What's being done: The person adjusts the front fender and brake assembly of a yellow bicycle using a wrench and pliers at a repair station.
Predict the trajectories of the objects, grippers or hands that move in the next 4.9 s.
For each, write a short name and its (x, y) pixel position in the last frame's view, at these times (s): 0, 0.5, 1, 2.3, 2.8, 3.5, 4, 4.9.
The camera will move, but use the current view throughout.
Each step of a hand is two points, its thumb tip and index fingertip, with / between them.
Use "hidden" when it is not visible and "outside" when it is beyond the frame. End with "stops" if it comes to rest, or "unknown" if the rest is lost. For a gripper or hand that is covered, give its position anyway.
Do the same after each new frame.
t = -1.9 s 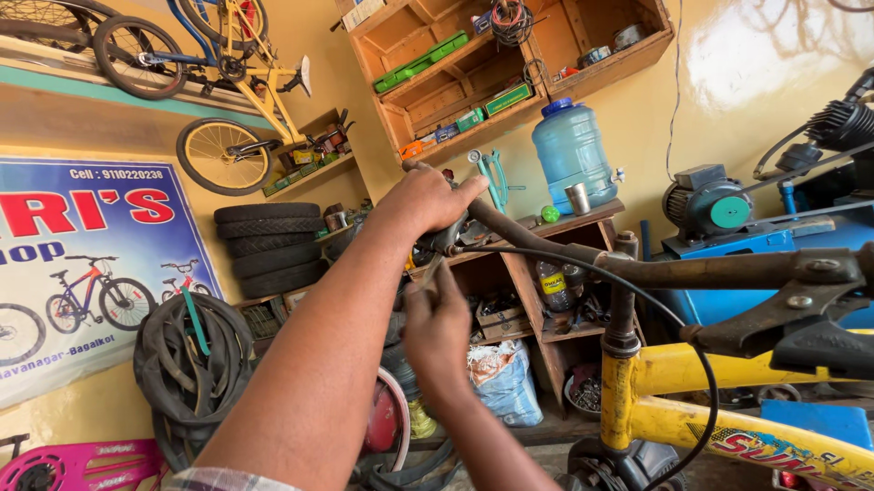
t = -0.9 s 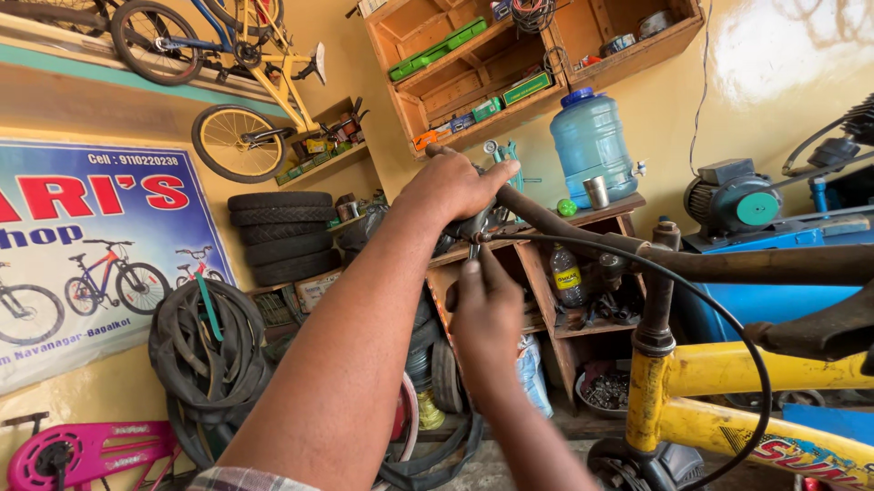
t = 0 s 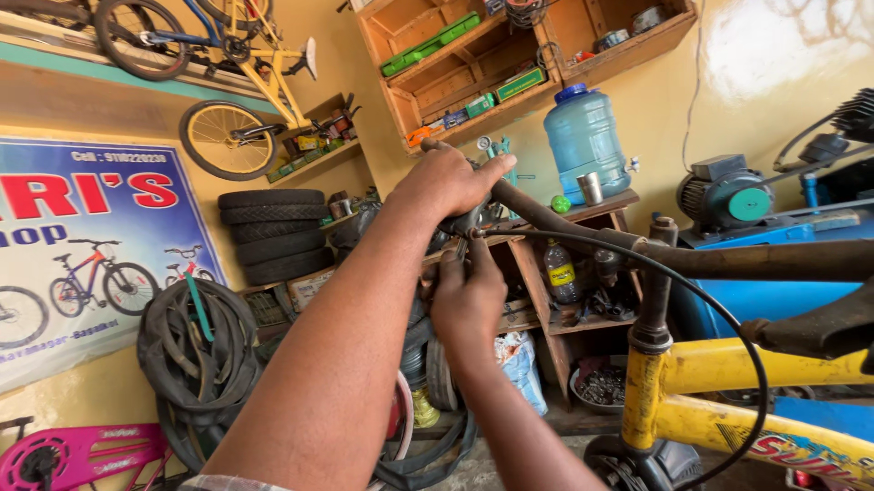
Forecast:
small silver open-end wrench: (459, 255) (481, 264) (462, 154) (477, 256) (433, 274) (468, 260) (451, 276) (435, 269)
yellow bicycle: (710, 396) (708, 393) (626, 396) (683, 407) (717, 408) (720, 401) (719, 400) (715, 394)
left hand: (512, 160)/(457, 188) (464, 135)/(429, 159) (379, 201)/(446, 163) (449, 135)/(438, 137) (493, 154)/(428, 150) (494, 153)/(425, 136) (494, 157)/(427, 142) (495, 156)/(432, 144)
right hand: (449, 249)/(446, 245) (482, 280)/(484, 277) (468, 181)/(496, 180) (475, 269)/(474, 243) (447, 252)/(448, 231) (477, 244)/(470, 250) (456, 252)/(453, 236) (451, 244)/(443, 235)

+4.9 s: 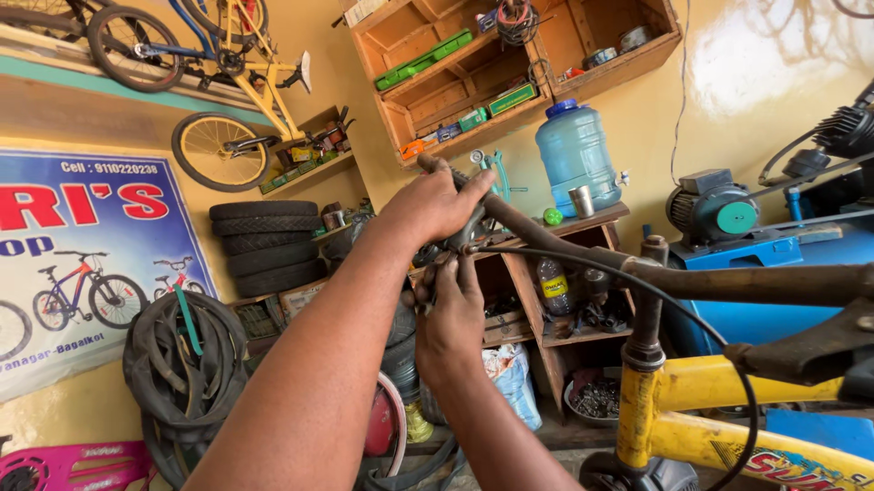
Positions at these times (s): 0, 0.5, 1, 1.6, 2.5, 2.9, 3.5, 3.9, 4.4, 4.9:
small silver open-end wrench: (432, 284) (473, 277) (487, 344) (507, 356) (448, 278) (446, 286) (461, 283) (497, 233) (494, 244) (486, 236)
yellow bicycle: (707, 406) (727, 421) (728, 382) (682, 391) (602, 426) (610, 428) (614, 425) (615, 418) (612, 418) (625, 424)
left hand: (490, 172)/(428, 160) (470, 160)/(425, 168) (380, 203)/(447, 171) (386, 176)/(438, 164) (380, 173)/(429, 167) (381, 177)/(437, 166) (378, 182)/(439, 170) (386, 180)/(436, 170) (389, 178)/(435, 171) (385, 192)/(437, 179)
right hand: (448, 259)/(439, 250) (464, 289)/(455, 296) (498, 375)/(515, 367) (510, 372)/(516, 365) (464, 283)/(444, 244) (439, 270)/(448, 251) (455, 275)/(457, 229) (484, 226)/(498, 222) (477, 230)/(491, 228) (479, 226)/(478, 216)

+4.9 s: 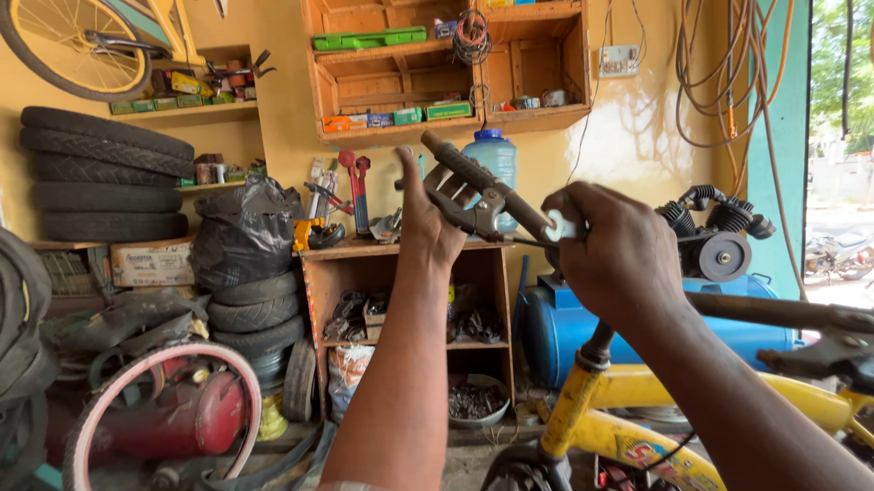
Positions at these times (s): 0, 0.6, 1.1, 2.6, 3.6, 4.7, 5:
small silver open-end wrench: (563, 229) (566, 359) outside outside outside outside outside
yellow bicycle: (635, 412) outside (686, 455) (584, 461) (613, 452) (611, 474) (611, 472)
left hand: (410, 160)/(446, 164) (545, 471)/(487, 418) outside/(468, 490) outside/(452, 489) outside outside outside
right hand: (563, 219)/(553, 209) (589, 352)/(552, 322) outside outside outside outside outside

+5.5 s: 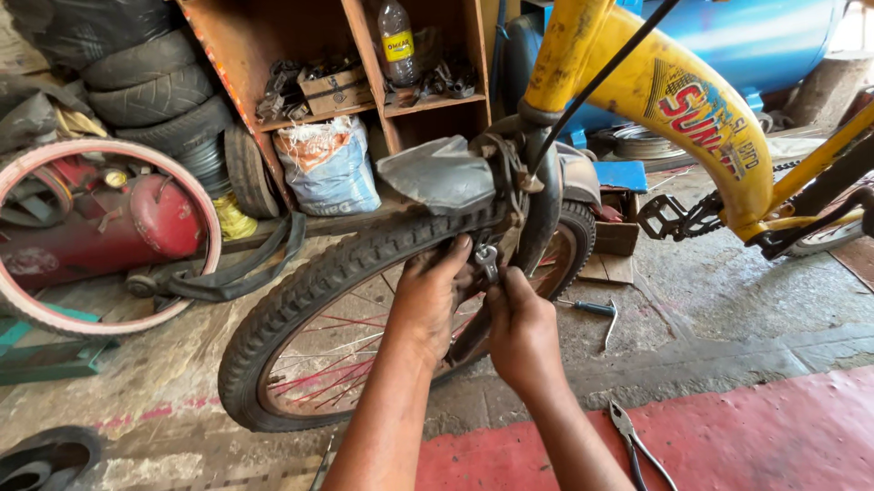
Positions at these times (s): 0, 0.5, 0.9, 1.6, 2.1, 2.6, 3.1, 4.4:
small silver open-end wrench: (490, 269) (500, 267) (509, 260) (522, 255) (600, 233) (514, 156) (423, 152) (389, 200)
yellow bicycle: (649, 102) (649, 106) (649, 102) (651, 103) (666, 93) (616, 79) (609, 85) (618, 67)
left hand: (465, 240)/(468, 240) (473, 239)/(480, 238) (477, 239)/(480, 229) (467, 241)/(479, 235) (479, 289)/(465, 289) (409, 345)/(383, 330) (432, 205)/(462, 193) (438, 224)/(466, 190)
right hand: (494, 286)/(491, 288) (509, 280)/(510, 273) (526, 265)/(533, 253) (533, 257)/(570, 226) (615, 261)/(620, 247) (540, 195)/(529, 165) (425, 154)/(423, 138) (393, 192)/(398, 194)

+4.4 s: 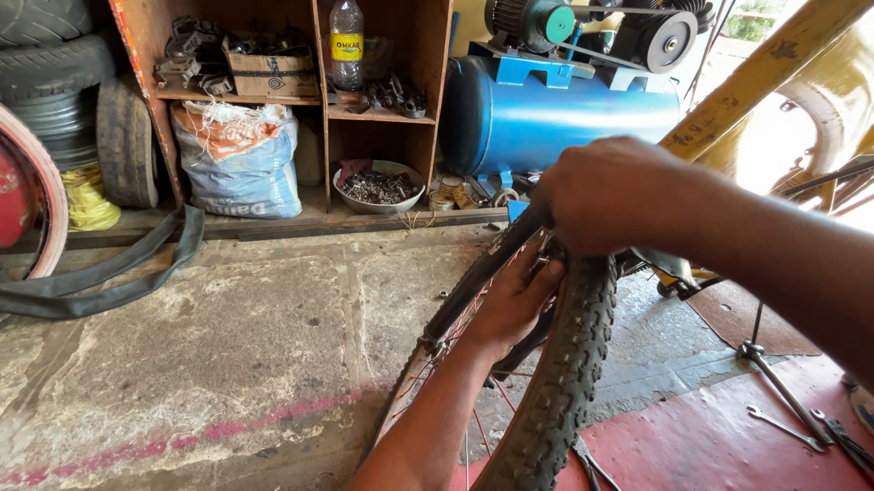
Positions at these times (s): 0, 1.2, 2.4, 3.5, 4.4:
small silver open-end wrench: (546, 239) hidden hidden outside outside
yellow bicycle: (710, 150) (719, 154) (723, 167) (755, 155) (579, 160)
left hand: (559, 266)/(560, 232) (558, 265)/(552, 225) (659, 349)/(604, 278) (596, 284)/(546, 247) outside
right hand: (570, 233)/(548, 233) (568, 218)/(569, 223) (799, 201)/(772, 205) outside outside/(673, 13)

